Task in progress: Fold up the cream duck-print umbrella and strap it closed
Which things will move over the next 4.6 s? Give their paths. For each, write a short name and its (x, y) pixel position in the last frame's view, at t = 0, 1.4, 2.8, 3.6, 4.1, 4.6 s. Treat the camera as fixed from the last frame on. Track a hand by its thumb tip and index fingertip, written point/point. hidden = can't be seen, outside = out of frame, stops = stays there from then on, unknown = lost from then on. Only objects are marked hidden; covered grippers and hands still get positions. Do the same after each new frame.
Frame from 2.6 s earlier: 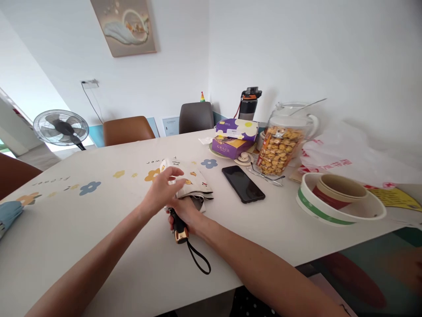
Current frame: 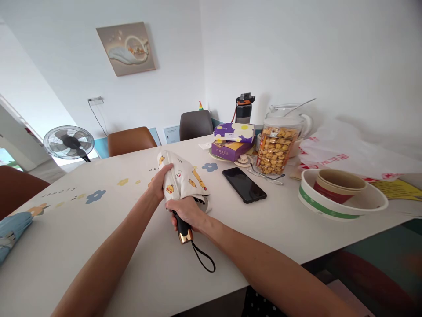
right hand: (168, 208)/(172, 209) (167, 201)/(170, 202) (178, 192)/(176, 201) (172, 190)/(176, 202) (174, 194)/(178, 197) (170, 207)/(175, 206)

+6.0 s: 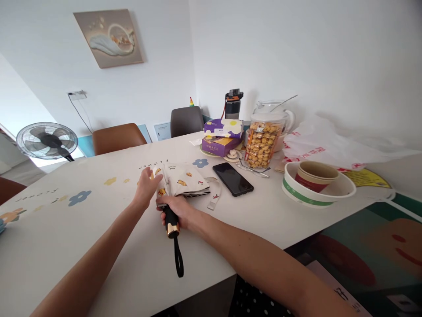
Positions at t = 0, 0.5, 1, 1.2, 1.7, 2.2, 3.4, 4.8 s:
cream duck-print folding umbrella: (169, 189) (165, 194) (166, 194) (166, 194) (164, 195) (165, 188) (164, 190) (159, 186)
left hand: (164, 174)/(157, 169) (184, 192)/(184, 185) (171, 182)/(173, 184) (172, 184)/(172, 180) (185, 180)/(188, 183) (133, 171)/(132, 177) unknown
right hand: (156, 202)/(159, 202) (158, 198)/(157, 204) (160, 200)/(158, 204) (158, 205)/(158, 205) (156, 201)/(157, 200) (154, 205)/(158, 205) (156, 203)/(161, 204) (147, 205)/(149, 201)

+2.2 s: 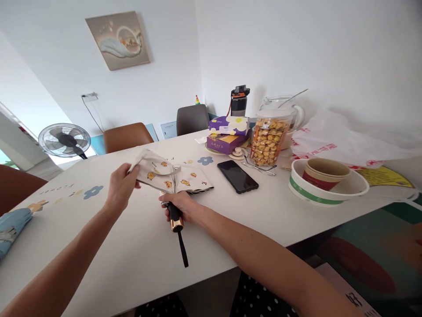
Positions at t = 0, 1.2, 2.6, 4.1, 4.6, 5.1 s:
right hand: (160, 199)/(164, 200) (162, 198)/(167, 199) (153, 199)/(155, 195) unknown

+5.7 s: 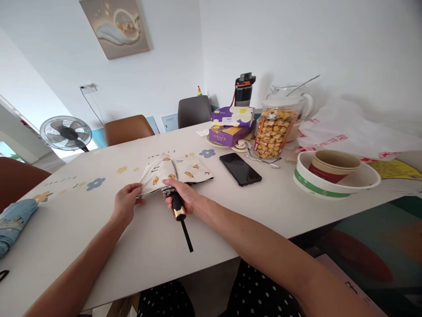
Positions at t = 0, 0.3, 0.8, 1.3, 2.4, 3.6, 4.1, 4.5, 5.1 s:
left hand: (144, 186)/(142, 184) (148, 192)/(147, 191) (140, 182)/(139, 176) (160, 160)/(167, 164) (204, 178)/(213, 178) (134, 182)/(136, 180) (127, 190)/(131, 189) (136, 193)/(143, 192) (166, 167)/(164, 170)
right hand: (164, 179)/(167, 188) (168, 175)/(171, 186) (161, 193)/(167, 192) (160, 193)/(165, 192) unknown

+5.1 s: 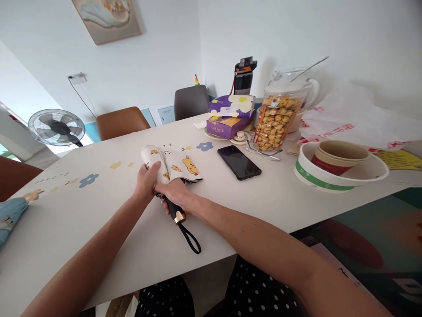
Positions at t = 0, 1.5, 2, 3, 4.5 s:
left hand: (160, 162)/(159, 165) (191, 171)/(191, 158) (196, 170)/(198, 170) (169, 146)/(167, 148) (138, 185)/(140, 183)
right hand: (155, 190)/(160, 192) (160, 180)/(159, 185) (164, 179)/(160, 186) (155, 184)/(159, 187) (161, 170)/(160, 185)

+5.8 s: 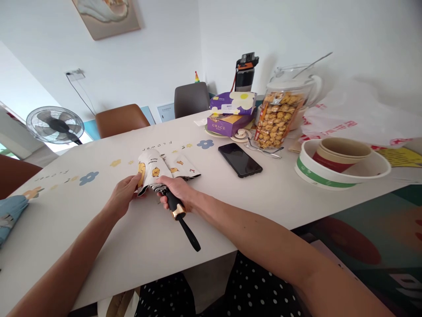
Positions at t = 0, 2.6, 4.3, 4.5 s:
cream duck-print folding umbrella: (161, 173) (165, 172) (165, 170) (167, 167)
left hand: (144, 174)/(145, 179) (163, 165)/(159, 171) (157, 160)/(163, 171) (154, 162)/(164, 172)
right hand: (154, 179)/(158, 186) (157, 178)/(160, 183) (153, 172)/(158, 181) (157, 168)/(160, 176)

